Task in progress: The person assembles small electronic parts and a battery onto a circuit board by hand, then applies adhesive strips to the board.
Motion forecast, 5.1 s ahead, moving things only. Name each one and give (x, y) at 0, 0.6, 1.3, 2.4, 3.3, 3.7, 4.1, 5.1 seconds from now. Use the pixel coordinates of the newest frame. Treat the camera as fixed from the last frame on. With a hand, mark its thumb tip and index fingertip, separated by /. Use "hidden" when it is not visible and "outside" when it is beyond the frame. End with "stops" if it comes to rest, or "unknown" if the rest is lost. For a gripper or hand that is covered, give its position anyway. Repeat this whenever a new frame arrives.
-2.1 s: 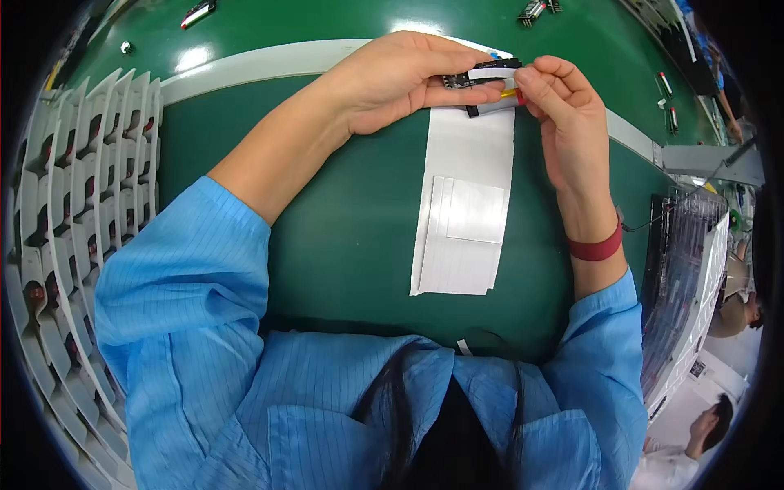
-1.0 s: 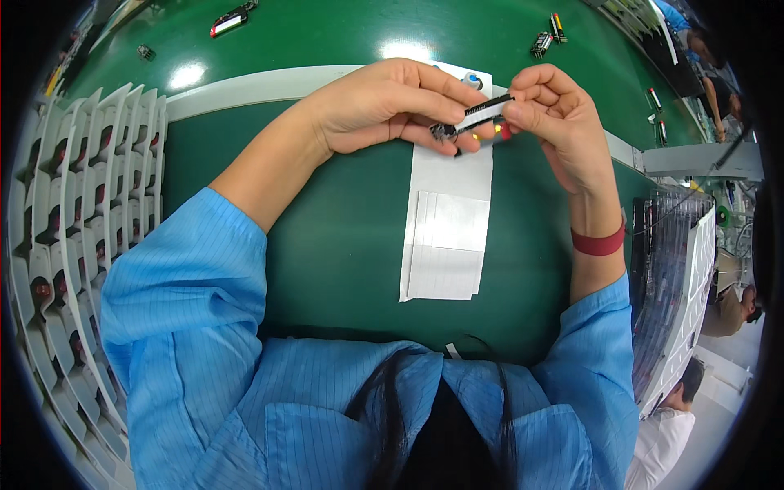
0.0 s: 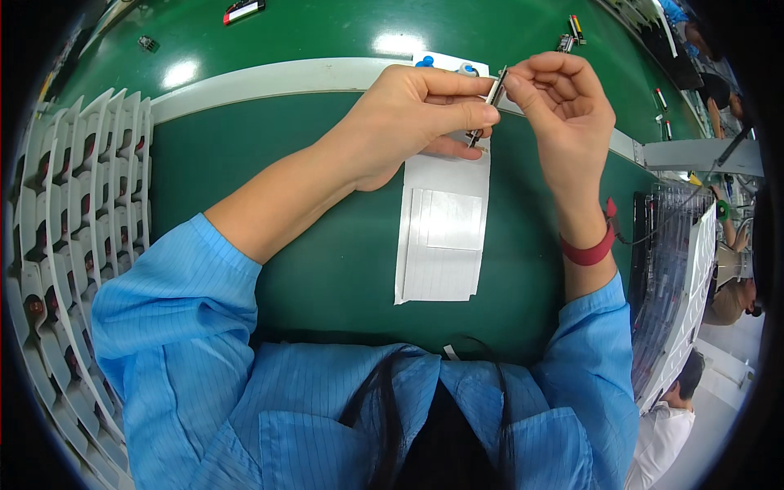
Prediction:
black circuit board with wired battery: (489, 108) (491, 82) (490, 94) (478, 95) (212, 30) (242, 36) stops
black circuit board with wired battery: (244, 10) (244, 10) (244, 10) (244, 10) (244, 10) (316, 6) (361, 10) (468, 125)
left hand: (495, 110)/(499, 97) (468, 77)/(493, 83) (479, 105)/(486, 87) (481, 124)/(475, 109) (227, 24)/(223, 15) outside outside (473, 102)/(479, 94)
right hand: (515, 79)/(532, 60) (532, 67)/(528, 46) (501, 81)/(512, 57) (503, 77)/(509, 53) (509, 70)/(505, 65) (487, 78)/(488, 73) (500, 78)/(497, 75) (434, 202)/(440, 175)

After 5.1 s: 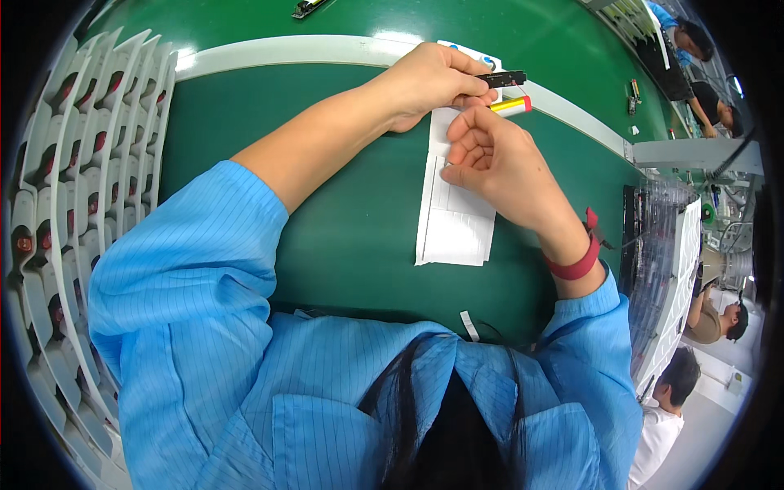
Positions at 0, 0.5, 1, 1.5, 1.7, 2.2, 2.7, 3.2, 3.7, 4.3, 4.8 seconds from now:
black circuit board with wired battery: (503, 89) (503, 97) (498, 70) (468, 156) (514, 102) (491, 75) (491, 77) (496, 83) (508, 107) (515, 81) (528, 87)
white adhesive strip: hidden (522, 86) (493, 148) (548, 206) (553, 79) (482, 81) (485, 81) (489, 81) (506, 101) (504, 79) (512, 86)
white adhesive strip: hidden (522, 91) (487, 147) stops
left hand: (487, 87)/(490, 82) (485, 76)/(490, 90) (453, 63)/(466, 69) (454, 138)/(464, 146) (478, 99)/(485, 107) (465, 62)/(476, 75) (472, 67)/(480, 78) (475, 74)/(482, 80) (495, 101)/(493, 107) (508, 91)/(514, 83) (510, 99)/(515, 87)
right hand: (449, 173)/(456, 148) (547, 96)/(553, 81) (509, 138)/(507, 109) (567, 183)/(574, 150) (586, 90)/(582, 74) (512, 81)/(517, 69) (509, 83)/(524, 70) (510, 79)/(524, 69) (528, 98)/(528, 86) (523, 71)/(534, 71) (530, 74)/(548, 67)

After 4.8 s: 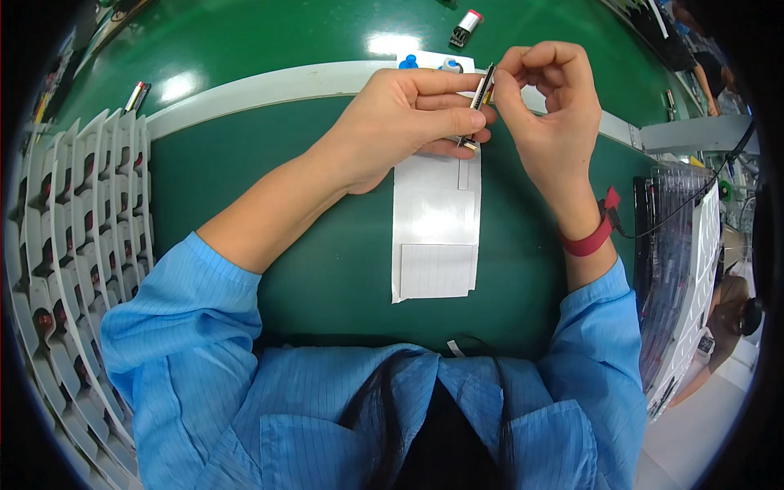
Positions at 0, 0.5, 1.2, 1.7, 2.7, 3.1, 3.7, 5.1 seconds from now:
black circuit board with wired battery: (478, 105) (481, 97) (471, 79) (463, 84) (476, 92) (475, 90) (477, 88) (459, 113)
left hand: (478, 111)/(489, 91) (471, 96)/(491, 97) (451, 67)/(478, 71) (447, 73)/(470, 77) (472, 109)/(479, 89) unknown
right hand: (501, 74)/(522, 61) (501, 100)/(523, 89) (535, 65)/(535, 40) (501, 82)/(491, 48) (494, 79)/(515, 64) (496, 74)/(526, 74) (490, 74)/(526, 78) (480, 85)/(490, 86)

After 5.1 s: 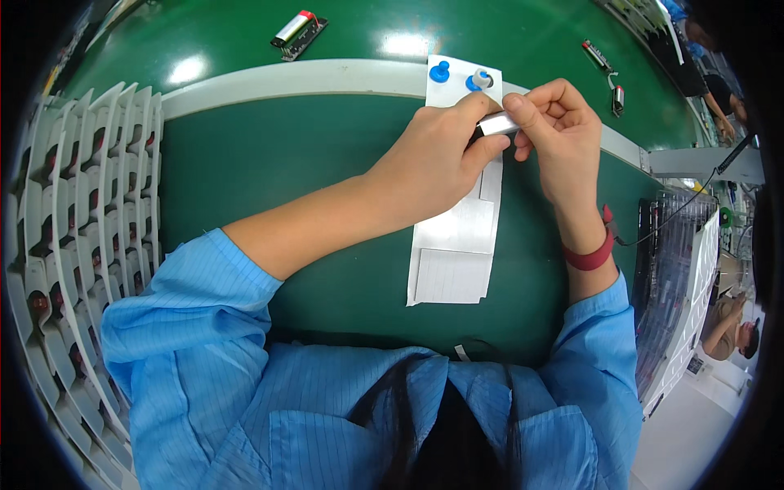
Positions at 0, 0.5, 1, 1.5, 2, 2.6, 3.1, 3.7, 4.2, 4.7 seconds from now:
black circuit board with wired battery: (495, 125) (504, 113) (494, 102) (565, 67) (651, 143) stops
black circuit board with wired battery: (299, 34) (299, 34) (299, 34) (362, 25) (365, 42) (487, 102) (489, 114) (477, 114) (480, 116) (495, 134)
white adhesive strip: (485, 179) (485, 179) (485, 179) (485, 179) (485, 179) (494, 177) (501, 102) (488, 102) (491, 105) (504, 121)
left hand: (506, 143)/(495, 118) (500, 133)/(498, 120) (494, 114)/(492, 86) (337, 40)/(344, 25) (365, 32)/(354, 13) (470, 86)/(480, 77) (471, 83)/(483, 98) (469, 82)/(481, 101) (476, 93)/(481, 105) (488, 111)/(498, 124)
right hand: (511, 99)/(519, 100) (520, 97)/(498, 87) (515, 94)/(520, 65) (568, 63)/(579, 64) (521, 142)/(522, 131) (502, 162)/(503, 139) (535, 95)/(542, 84) (523, 98)/(534, 91) (520, 100)/(533, 91) (534, 105)/(539, 94)

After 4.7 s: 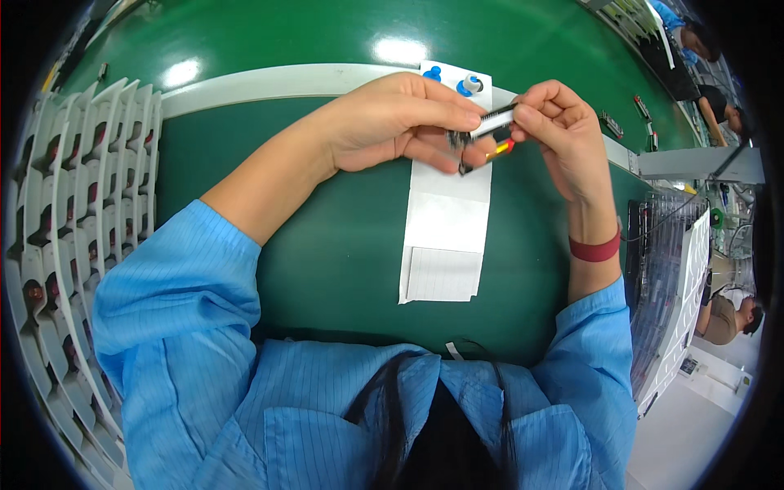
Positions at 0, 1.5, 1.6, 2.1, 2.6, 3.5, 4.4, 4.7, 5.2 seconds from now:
black circuit board with wired battery: (483, 132) (496, 131) (488, 118) (489, 92) (504, 108) (503, 119) (500, 121) (468, 118) (192, 34)
white adhesive strip: (492, 122) (498, 116) (491, 101) hidden hidden hidden hidden hidden hidden
left hand: (477, 112)/(487, 126) (497, 129)/(504, 140) (487, 115)/(498, 124) (464, 76)/(487, 85) (488, 114)/(497, 100) (491, 130)/(500, 122) (504, 154)/(507, 138) (485, 150)/(486, 126) (206, 41)/(196, 31)
right hand: (523, 107)/(527, 97) (512, 108)/(529, 91) (500, 122)/(515, 109) (526, 97)/(509, 58) (528, 110)/(531, 79) (521, 102)/(529, 86) (511, 102)/(529, 87) (500, 113)/(512, 81) (512, 129)/(512, 117)

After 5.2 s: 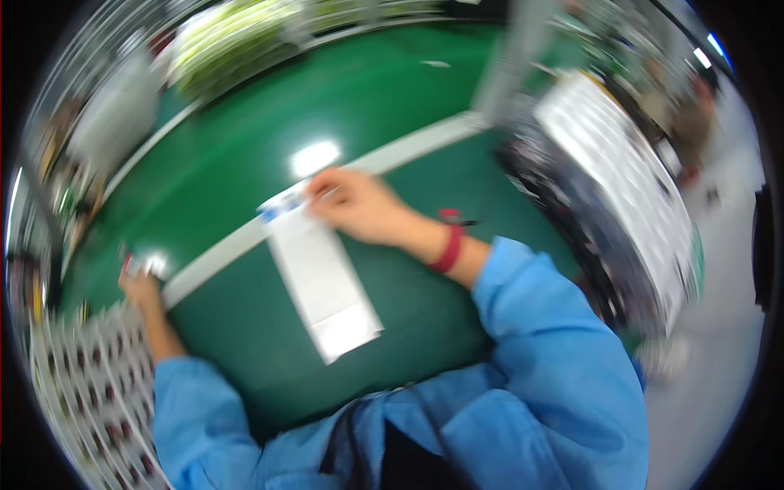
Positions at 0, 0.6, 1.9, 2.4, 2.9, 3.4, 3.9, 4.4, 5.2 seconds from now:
black circuit board with wired battery: (129, 262) (117, 254) (141, 291) (141, 291) (141, 291) (141, 291) (141, 291) (141, 291) hidden
black circuit board with wired battery: hidden (678, 270) (290, 201) (269, 253) (250, 310) (250, 314) (250, 318) (251, 321) (247, 313)
long white backing sheet: (312, 267) (312, 267) (312, 267) (312, 267) (312, 267) (313, 272) (304, 264) (288, 280) (285, 273)
small sheet of white adhesive strips: (345, 331) (345, 331) (345, 331) (345, 331) (345, 331) (345, 331) (327, 299) (277, 248) (271, 252)
blue magnetic pin with tape: (292, 201) (292, 201) hidden hidden (277, 207) (270, 211) (264, 216) (257, 220) (262, 210)
left hand: (141, 263)/(130, 258) (121, 252)/(114, 257) (241, 203)/(260, 192) (274, 225)/(272, 201) (241, 309)/(244, 299) (314, 287)/(310, 257) (308, 284)/(309, 270) (265, 225)/(252, 198) (233, 301)/(237, 291)
right hand: (314, 211)/(313, 201) (660, 298)/(663, 286) (264, 219)/(248, 192) (369, 331)/(352, 318) (274, 198)/(279, 177) (259, 196)/(266, 179) (258, 193)/(259, 176) (251, 216)/(260, 207) (293, 223)/(279, 212)

